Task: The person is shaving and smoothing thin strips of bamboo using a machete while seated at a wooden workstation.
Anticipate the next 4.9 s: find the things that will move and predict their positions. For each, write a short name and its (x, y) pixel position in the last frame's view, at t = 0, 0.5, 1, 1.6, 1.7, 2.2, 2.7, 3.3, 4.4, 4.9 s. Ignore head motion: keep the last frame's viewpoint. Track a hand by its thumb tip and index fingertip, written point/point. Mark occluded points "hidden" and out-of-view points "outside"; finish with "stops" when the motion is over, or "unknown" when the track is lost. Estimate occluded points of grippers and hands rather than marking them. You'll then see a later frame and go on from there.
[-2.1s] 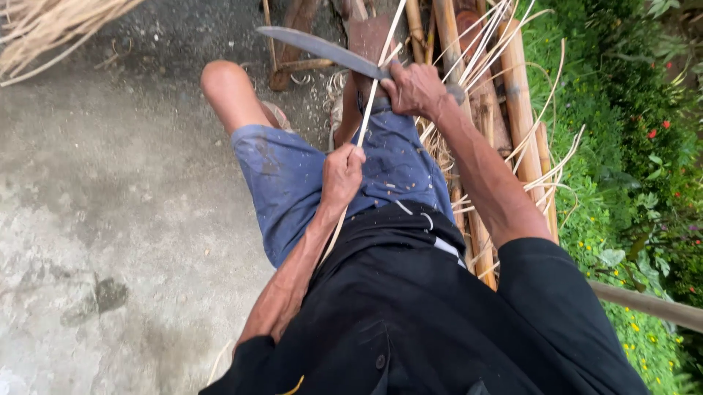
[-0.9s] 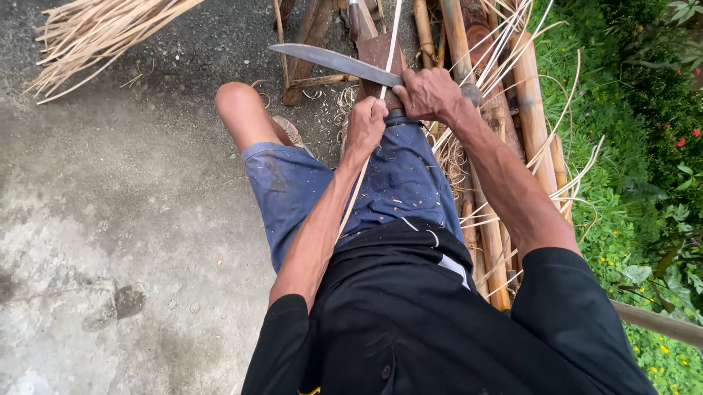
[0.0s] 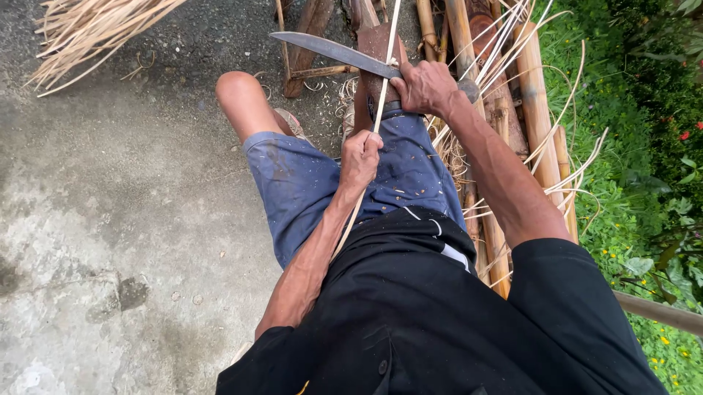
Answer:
machete: (368, 64) (366, 59) (457, 30) (427, 26) (425, 26) (426, 29) (388, 41) (385, 53) (373, 61) (373, 58)
thin bamboo strip: (378, 116) (373, 130) (349, 142) (380, 84) (380, 84) (385, 66) (376, 121) (387, 92) (386, 96) (378, 115)
left hand: (376, 134)/(381, 147) (366, 170)/(371, 182) (335, 207)/(338, 216) (377, 92)/(378, 99) (376, 93)/(378, 99) (383, 72)/(390, 79) (365, 146)/(359, 155) (383, 102)/(382, 116) (384, 102)/(378, 117) (373, 134)/(370, 148)
right hand: (392, 81)/(410, 80) (392, 79)/(405, 74) (461, 44)/(448, 60) (406, 38)/(414, 43) (408, 41)/(414, 43) (425, 56)/(425, 59) (430, 78)/(431, 77) (411, 75)/(433, 77) (399, 77)/(415, 74) (397, 74)/(410, 71)

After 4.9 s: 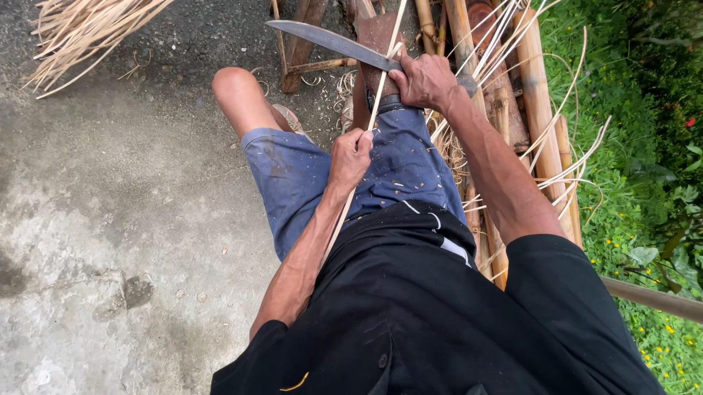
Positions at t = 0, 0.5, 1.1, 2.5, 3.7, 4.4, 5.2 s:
machete: (368, 57) (359, 67) (421, 22) (398, 37) (386, 26) (371, 51) (364, 55)
thin bamboo strip: (373, 114) (367, 132) (367, 141) (370, 133) (371, 97) (382, 78) (375, 102)
left hand: (369, 134)/(367, 148) (359, 164)/(357, 180) (348, 199)/(348, 212) (356, 176)/(351, 187) (371, 108)/(366, 125) (382, 85)/(379, 100) (375, 113)/(375, 130)
right hand: (393, 73)/(406, 69) (387, 81)/(401, 78) (424, 45)/(424, 65) (410, 48)/(419, 74) (405, 46)/(416, 62) (393, 66)/(416, 69) (389, 71)/(408, 70)

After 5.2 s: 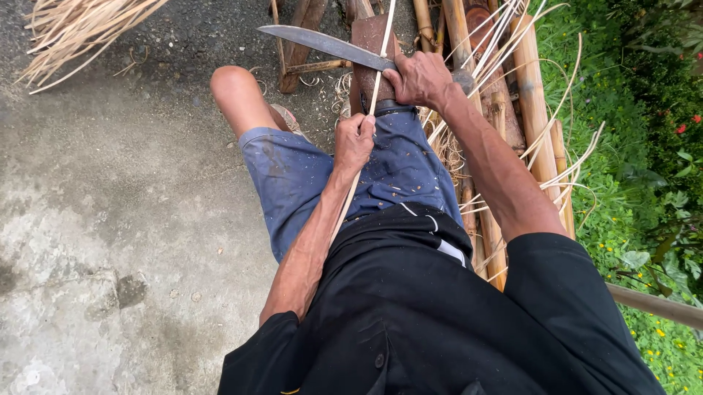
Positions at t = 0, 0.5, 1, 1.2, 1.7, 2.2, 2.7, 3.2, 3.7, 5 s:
machete: (362, 57) (363, 54) (360, 50) (360, 52) (396, 28) (459, 53) (410, 21) (371, 32) (368, 31) (358, 61)
thin bamboo strip: (373, 104) (371, 123) (365, 130) (365, 131) (367, 143) (392, 84) (382, 53) (371, 110) (363, 109) (374, 80)
left hand: (373, 115)/(373, 132) (368, 145)/(367, 162) (358, 169)/(357, 184) (357, 175)/(356, 191) (352, 201)/(350, 215) (389, 90)/(386, 99) (381, 59)/(379, 73) (366, 128)/(360, 138) (360, 122)/(363, 138) (376, 80)/(373, 92)
right hand: (387, 73)/(407, 72) (388, 70)/(404, 72) (384, 68)/(403, 72) (384, 70)/(401, 73) (415, 54)/(414, 76) (465, 66)/(453, 94) (428, 47)/(431, 65) (402, 55)/(416, 66) (398, 54)/(412, 66) (389, 76)/(406, 77)

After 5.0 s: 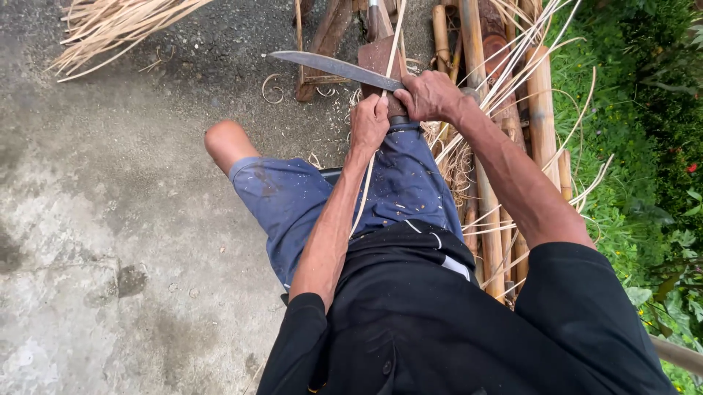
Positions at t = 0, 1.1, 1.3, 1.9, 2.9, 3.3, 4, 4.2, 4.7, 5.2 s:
machete: (369, 77) (371, 66) (376, 64) (371, 65) (405, 54) (400, 58) (373, 73) stops
thin bamboo strip: (383, 97) (379, 126) (381, 132) (371, 151) (363, 154) (369, 151) (379, 102) (378, 106) (373, 136) (369, 151)
left hand: (386, 96)/(381, 108) (379, 139)/(373, 150) (377, 152)/(371, 165) (361, 191)/(356, 203) (350, 180)/(350, 196) (366, 172)/(358, 181) (379, 104)/(375, 117) (379, 111)/(374, 125) (372, 147)/(367, 159) (362, 183)/(358, 194)
right hand: (398, 94)/(415, 96) (400, 87)/(410, 81) (401, 85)/(409, 81) (399, 86)/(410, 86) (420, 74)/(427, 93) (412, 74)/(422, 96) (398, 89)/(417, 87) (396, 88)/(415, 92) stops

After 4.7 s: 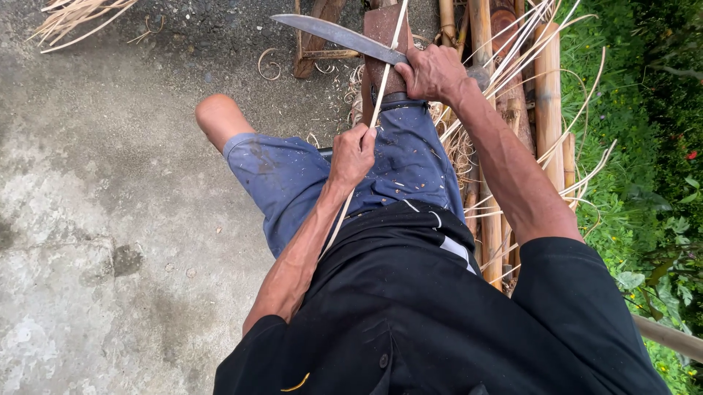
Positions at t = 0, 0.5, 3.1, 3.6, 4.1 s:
thin bamboo strip: (375, 116) (371, 132) (354, 115) (378, 62) (387, 52)
left hand: (373, 128)/(368, 141) (362, 166)/(359, 177) (338, 168)/(336, 175) (376, 70)/(377, 80) (383, 63)/(383, 73)

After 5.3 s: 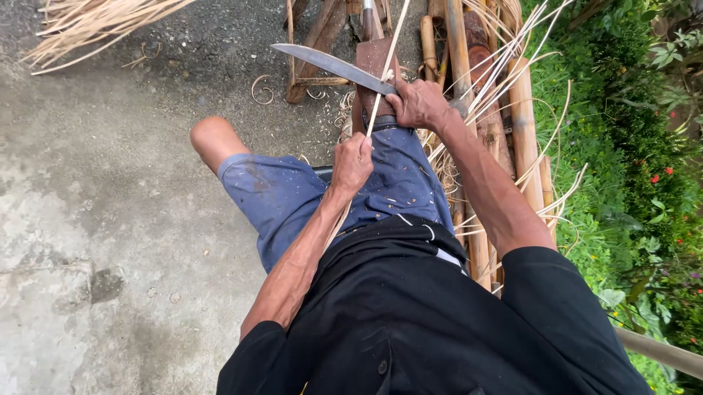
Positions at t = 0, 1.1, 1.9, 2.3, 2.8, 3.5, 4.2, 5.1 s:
machete: (365, 79) (390, 51) (362, 78) (364, 75) (362, 77) (402, 48) (368, 86) (368, 78)
thin bamboo strip: (371, 123) (361, 157) (370, 115) (365, 128) (355, 151) (343, 174) (370, 122) (360, 151)
left hand: (369, 136)/(366, 147) (338, 212)/(335, 219) (370, 116)/(367, 126) (361, 139)/(359, 149) (344, 173)/(343, 180) (327, 211)/(332, 216) (370, 130)/(370, 138) (356, 164)/(356, 171)
right hand: (390, 97)/(401, 91) (402, 80)/(407, 93) (386, 95)/(405, 99) (386, 93)/(404, 101) (386, 90)/(398, 96) (412, 70)/(414, 88) (389, 97)/(411, 99) (387, 94)/(405, 96)

